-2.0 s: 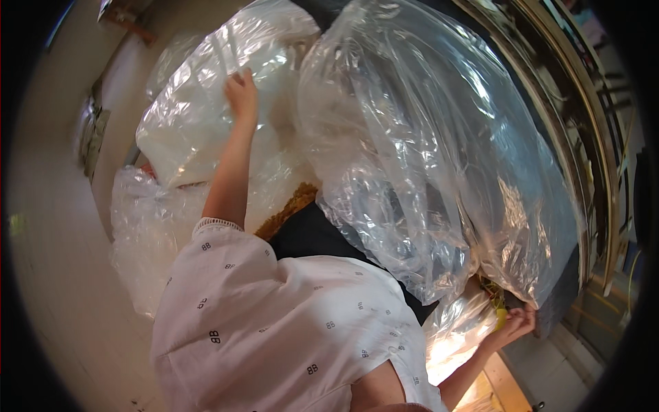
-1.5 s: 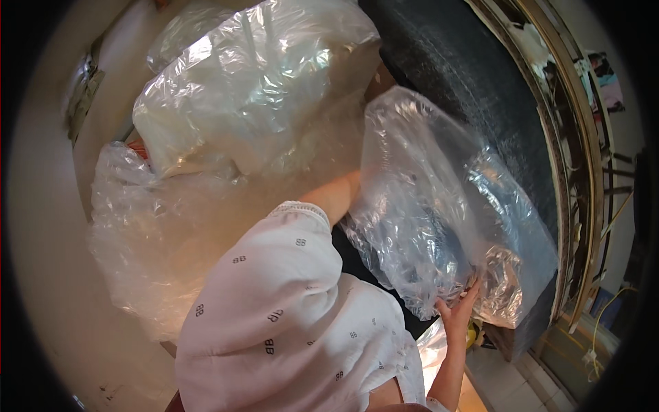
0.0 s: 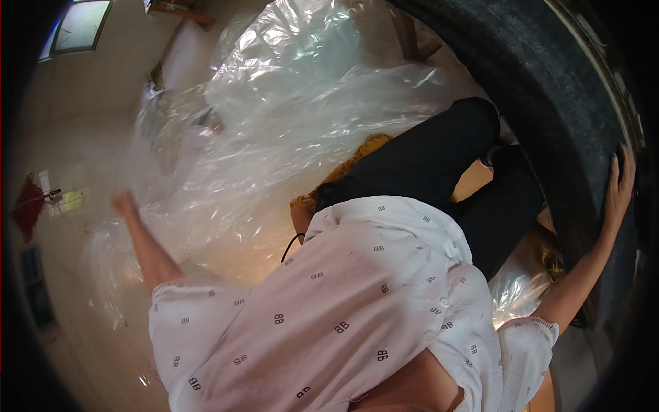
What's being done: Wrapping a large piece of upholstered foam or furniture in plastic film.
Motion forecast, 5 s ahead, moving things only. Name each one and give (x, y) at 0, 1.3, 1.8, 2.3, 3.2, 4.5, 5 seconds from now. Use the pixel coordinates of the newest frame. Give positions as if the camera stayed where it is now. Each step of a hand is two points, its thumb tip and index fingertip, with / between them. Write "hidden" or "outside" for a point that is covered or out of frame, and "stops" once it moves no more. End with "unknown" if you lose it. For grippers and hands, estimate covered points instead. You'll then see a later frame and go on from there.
clear plastic sheet: hidden hidden (512, 297) (512, 301) (573, 370) (533, 136) (529, 116)
left hand: (125, 184)/(119, 183) (280, 164)/(278, 165) outside (596, 78)/(580, 75) (565, 242)/(561, 227) outside outside
right hand: (616, 159)/(623, 144) (591, 320)/(594, 319) (539, 281)/(534, 279) (504, 311)/(503, 307) unknown

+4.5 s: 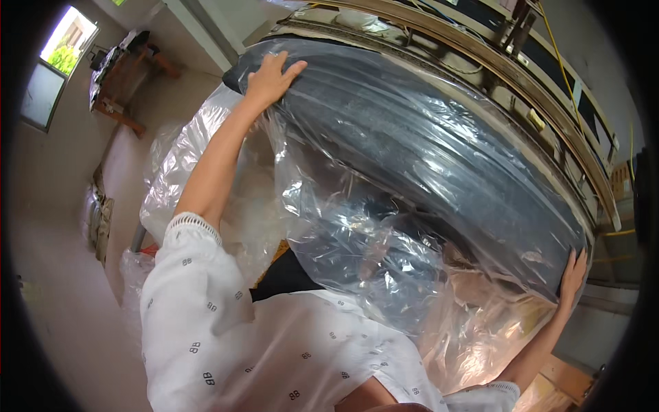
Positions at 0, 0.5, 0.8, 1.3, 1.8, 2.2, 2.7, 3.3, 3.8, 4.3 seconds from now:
clear plastic sheet: (412, 206) (405, 190) (408, 192) (387, 186) (422, 176) (420, 174) (321, 156) (311, 152) stops
clear plastic sheet: hidden hidden hidden hidden (210, 172) (211, 176) (193, 174) (208, 173) (241, 205) (464, 308)
left hand: (306, 71)/(285, 61) (291, 50)/(290, 47) (313, 58)/(297, 41) (286, 34)/(280, 34) (259, 119)/(250, 122) (197, 156)/(201, 153) (202, 179)/(210, 178) (211, 183)/(203, 162) (315, 325)/(322, 320) (297, 318)/(332, 299)
right hand: (573, 254)/(584, 249) (581, 265)/(588, 255) (582, 264)/(588, 254) (541, 209)/(544, 189) (551, 203)/(555, 186) (552, 198)/(558, 183) (412, 120)/(402, 105) (246, 203)/(236, 199) (251, 176)/(271, 144) (540, 401)/(549, 386)

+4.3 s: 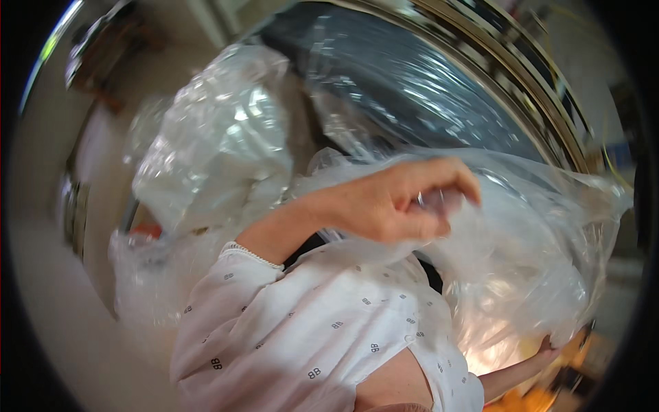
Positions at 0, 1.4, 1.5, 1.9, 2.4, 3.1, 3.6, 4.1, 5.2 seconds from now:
clear plastic sheet: (412, 103) (412, 103) (412, 103) (450, 148) (449, 143) (453, 149) (447, 155) (463, 158) (444, 198)
clear plastic sheet: (494, 242) (442, 163) (439, 154) (424, 165) (430, 157) (430, 167) (426, 169) (434, 168) (469, 199)
left hand: (445, 230)/(473, 204) outside (367, 3)/outside (378, 81)/(375, 51) (357, 25)/(340, 28) (381, 59)/(381, 47) (358, 38)/(351, 31) (362, 33)/(358, 26) outside
right hand: (555, 327)/(558, 316) (553, 237)/(549, 236) (552, 243)/(548, 241) (559, 258)/(556, 261) (563, 265)/(561, 262) (564, 260)/(560, 263) (563, 262)/(560, 262) (562, 265)/(562, 263) (549, 245)/(550, 247)

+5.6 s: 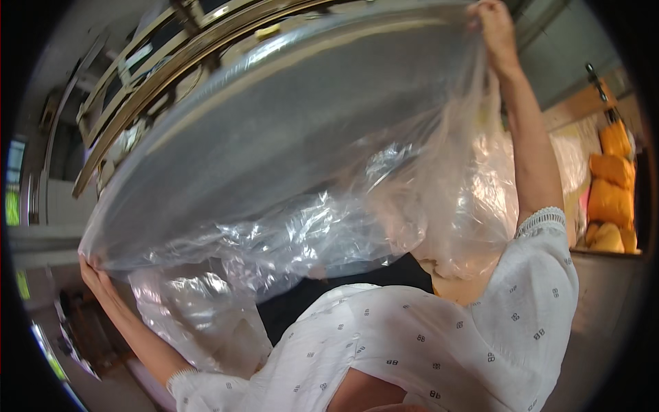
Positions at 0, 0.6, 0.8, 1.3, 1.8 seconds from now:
clear plastic sheet: (309, 170) (293, 167) (285, 169) (289, 159) (299, 158)
clear plastic sheet: (304, 160) (287, 158) (280, 161) (284, 155) (294, 153)
left hand: (81, 254)/(86, 247) (102, 201)/(103, 201) (103, 193)/(104, 194) (96, 214)/(100, 211) (84, 217)/(87, 215)
right hand: (481, 7)/(475, 6) (414, 15)/(416, 15) (414, 14)/(422, 15) (430, 8)/(436, 15) (434, 41)/(443, 45)

